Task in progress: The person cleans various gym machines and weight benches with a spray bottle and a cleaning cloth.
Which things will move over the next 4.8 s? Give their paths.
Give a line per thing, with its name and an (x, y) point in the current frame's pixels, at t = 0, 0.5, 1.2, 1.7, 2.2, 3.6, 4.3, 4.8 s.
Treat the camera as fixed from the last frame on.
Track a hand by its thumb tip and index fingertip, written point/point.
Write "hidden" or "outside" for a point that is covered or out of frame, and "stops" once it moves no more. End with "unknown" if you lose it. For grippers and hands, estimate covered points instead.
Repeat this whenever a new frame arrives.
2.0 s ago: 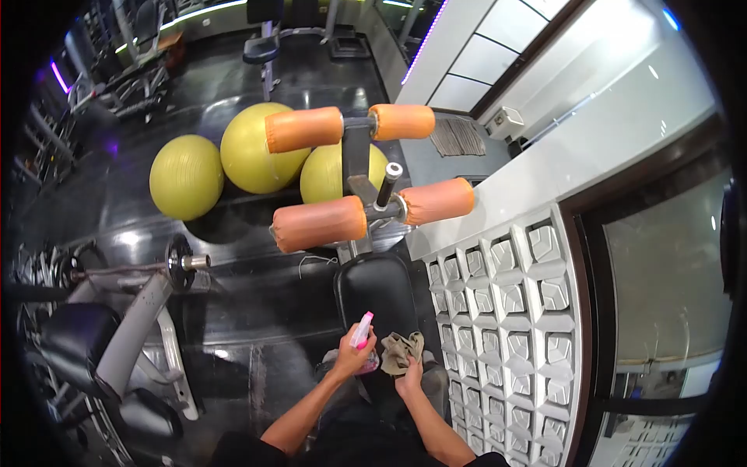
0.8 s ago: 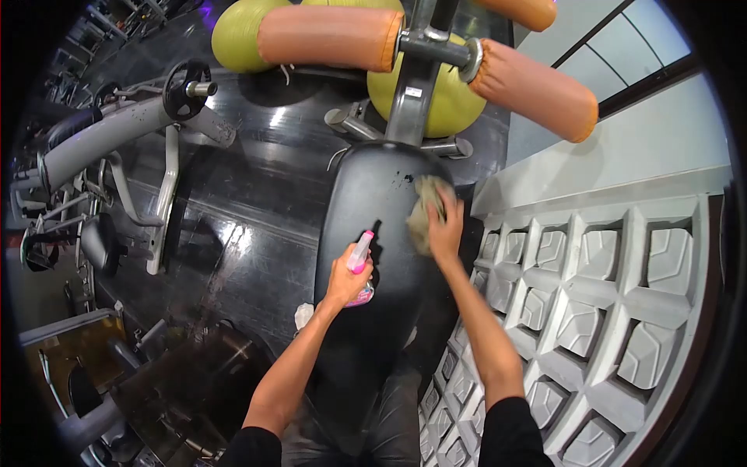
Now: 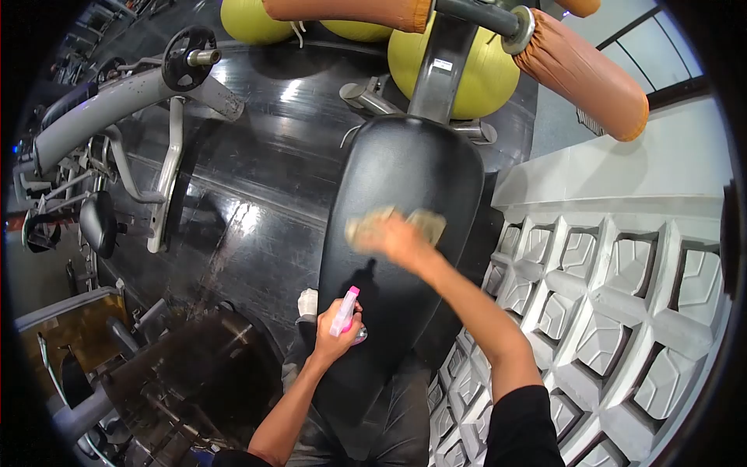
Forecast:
pink spray bottle: (345, 315) (338, 309) (336, 313) (347, 331) (326, 349) (318, 353) (308, 355) (308, 352)
beige cleaning cloth: (394, 229) (357, 218) (436, 210) (477, 210) (463, 154) (392, 151) (388, 226) (342, 252)
left hand: (358, 315)/(356, 305) (351, 309)/(350, 297) (349, 312)/(348, 302) (362, 329)/(359, 319) (339, 348)/(337, 339) (330, 351)/(328, 341) (320, 354)/(318, 343) (319, 350)/(317, 341)
right hand: (388, 221)/(377, 216) (336, 209)/(328, 208) (444, 218)/(430, 208) (466, 219)/(472, 201) (457, 173)/(452, 156) (399, 172)/(390, 158) (374, 235)/(395, 199) (356, 264)/(341, 260)

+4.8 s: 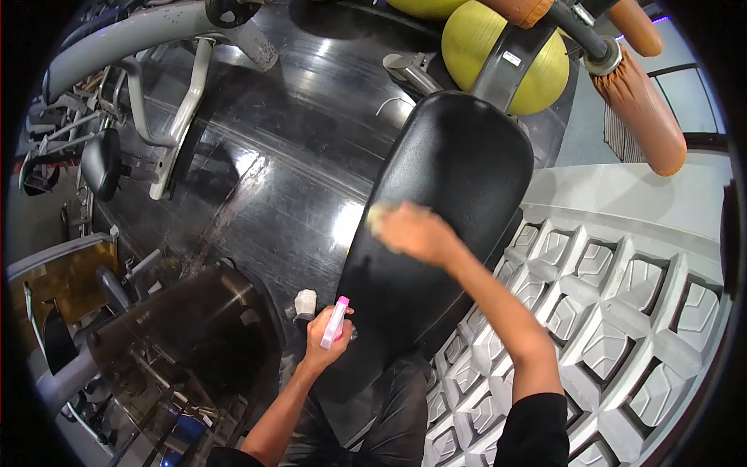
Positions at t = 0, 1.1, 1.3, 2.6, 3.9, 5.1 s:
pink spray bottle: (335, 323) (333, 339) (328, 346) (373, 366) (352, 386) (325, 410)
beige cleaning cloth: (388, 221) (359, 303) (377, 254) (493, 203) (434, 286) (354, 376)
left hand: (347, 322)/(348, 312) (345, 339)/(345, 330) (341, 342)/(342, 334) (384, 365)/(384, 357) (363, 384)/(362, 378) (333, 411)/(332, 406)
right hand: (400, 235)/(386, 229) (361, 328)/(350, 318) (380, 273)/(371, 263) (486, 232)/(473, 211) (429, 307)/(415, 291) (355, 387)/(348, 380)

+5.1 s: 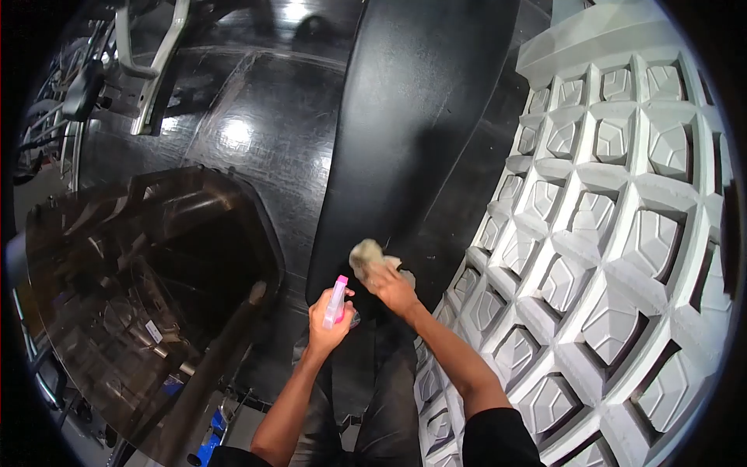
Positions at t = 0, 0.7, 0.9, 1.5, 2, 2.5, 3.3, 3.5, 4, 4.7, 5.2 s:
pink spray bottle: (336, 302) (329, 298) (316, 288) (311, 282) (314, 291) (339, 297) (353, 323) (351, 329) (319, 348) (312, 357) (308, 353)
beige cleaning cloth: (373, 262) (342, 241) (353, 82) (322, 174) (329, 157) (447, 65) (462, 120) (436, 190) (382, 236) (369, 279) (356, 338)
left hand: (349, 304)/(346, 292) (341, 297)/(337, 284) (328, 286)/(324, 274) (321, 280)/(315, 266) (324, 289)/(319, 276) (351, 296)/(348, 284) (366, 323)/(364, 313) (362, 328)/(361, 318) (330, 348)/(328, 340) (320, 356)/(319, 350) (316, 353)/(314, 346)
right hand: (377, 278)/(366, 269) (351, 258)/(343, 250) (374, 99)/(359, 88) (337, 175)/(321, 168) (340, 175)/(319, 166) (463, 100)/(435, 77) (475, 146)/(457, 127) (435, 220)/(424, 201) (397, 259)/(385, 253) (382, 305)/(371, 300) (368, 350)/(351, 343)

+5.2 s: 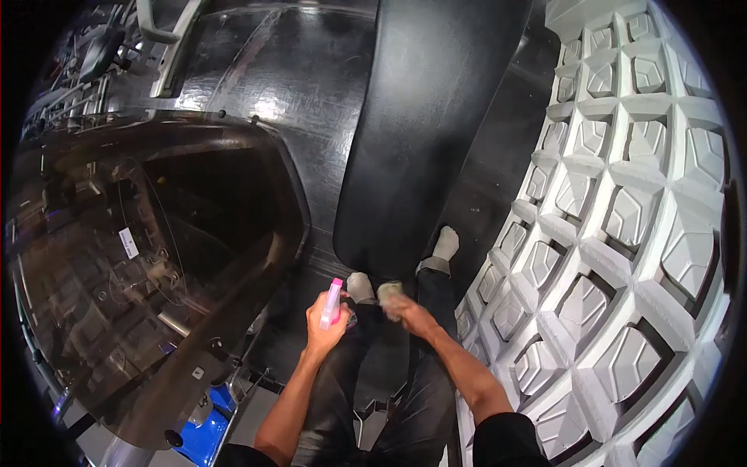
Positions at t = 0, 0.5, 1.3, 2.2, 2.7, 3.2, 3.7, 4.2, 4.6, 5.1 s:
pink spray bottle: (333, 304) (311, 300) (306, 305) (295, 318) (284, 317) (285, 314) (328, 295) (504, 296) outside hidden
beige cleaning cloth: (391, 295) (391, 147) (345, 149) (336, 255) (333, 182) (392, 237) (483, 157) (587, 241) (601, 119) hidden
left hand: (342, 304)/(340, 294) (324, 298)/(321, 288) (320, 301)/(314, 291) (308, 316)/(301, 305) (298, 311)/(291, 302) (302, 309)/(292, 293) (345, 292)/(336, 259) (550, 293)/(548, 254) outside unknown
right hand: (405, 311)/(385, 302) (390, 190)/(374, 176) (340, 165)/(332, 153) (335, 278)/(336, 271) (341, 202)/(327, 182) (409, 273)/(385, 263) (498, 168)/(503, 133) (613, 240)/(586, 223) (635, 124)/(600, 109) unknown

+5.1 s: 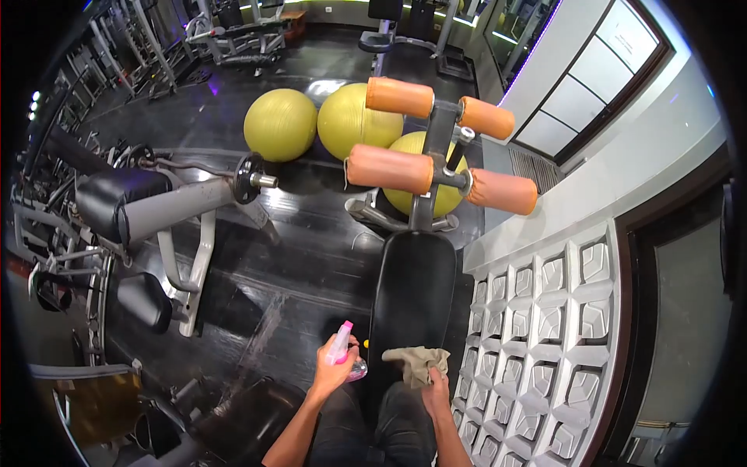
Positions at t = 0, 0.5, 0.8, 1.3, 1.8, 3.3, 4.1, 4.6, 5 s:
pink spray bottle: (342, 347) (331, 304) (336, 269) (350, 201) (334, 156) (359, 138) (357, 141) stops
beige cleaning cloth: (419, 364) (440, 338) (433, 319) (399, 247) (380, 220) (369, 162) (397, 156) (364, 153) (431, 161)
left hand: (356, 348)/(355, 341) (350, 305)/(347, 295) (353, 274)/(353, 262) (360, 209)/(363, 205) (338, 165)/(358, 159) (364, 146)/(372, 150) (359, 148)/(374, 154) (362, 149)/(377, 157) (355, 151)/(369, 156)
right hand: (430, 369)/(425, 359) (454, 336)/(470, 315) (463, 307)/(444, 298) (432, 238)/(403, 233) (386, 211)/(389, 220) (355, 168)/(376, 156) (387, 164)/(404, 153) (347, 160)/(366, 150) (420, 165)/(434, 156)

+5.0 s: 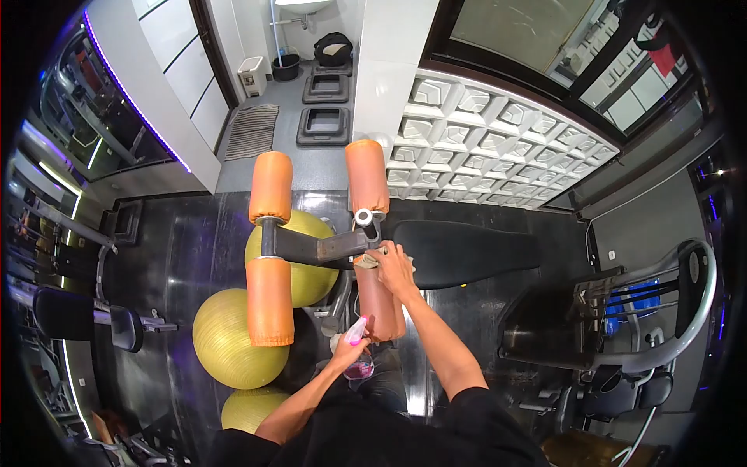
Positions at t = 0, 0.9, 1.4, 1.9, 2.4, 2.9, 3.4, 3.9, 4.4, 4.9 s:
beige cleaning cloth: (375, 258) (393, 321) (371, 266) (372, 281) (386, 337) (367, 253) (409, 315) (383, 312) (379, 314) (370, 264)
right hand: (383, 268)/(369, 255) (397, 324)/(397, 306) (380, 276)/(369, 262) (381, 285)/(368, 273) (393, 349)/(380, 337) (380, 261)/(371, 245) (413, 315)/(409, 300) (393, 314)/(391, 295) (387, 326)/(377, 309) (382, 266)/(375, 248)

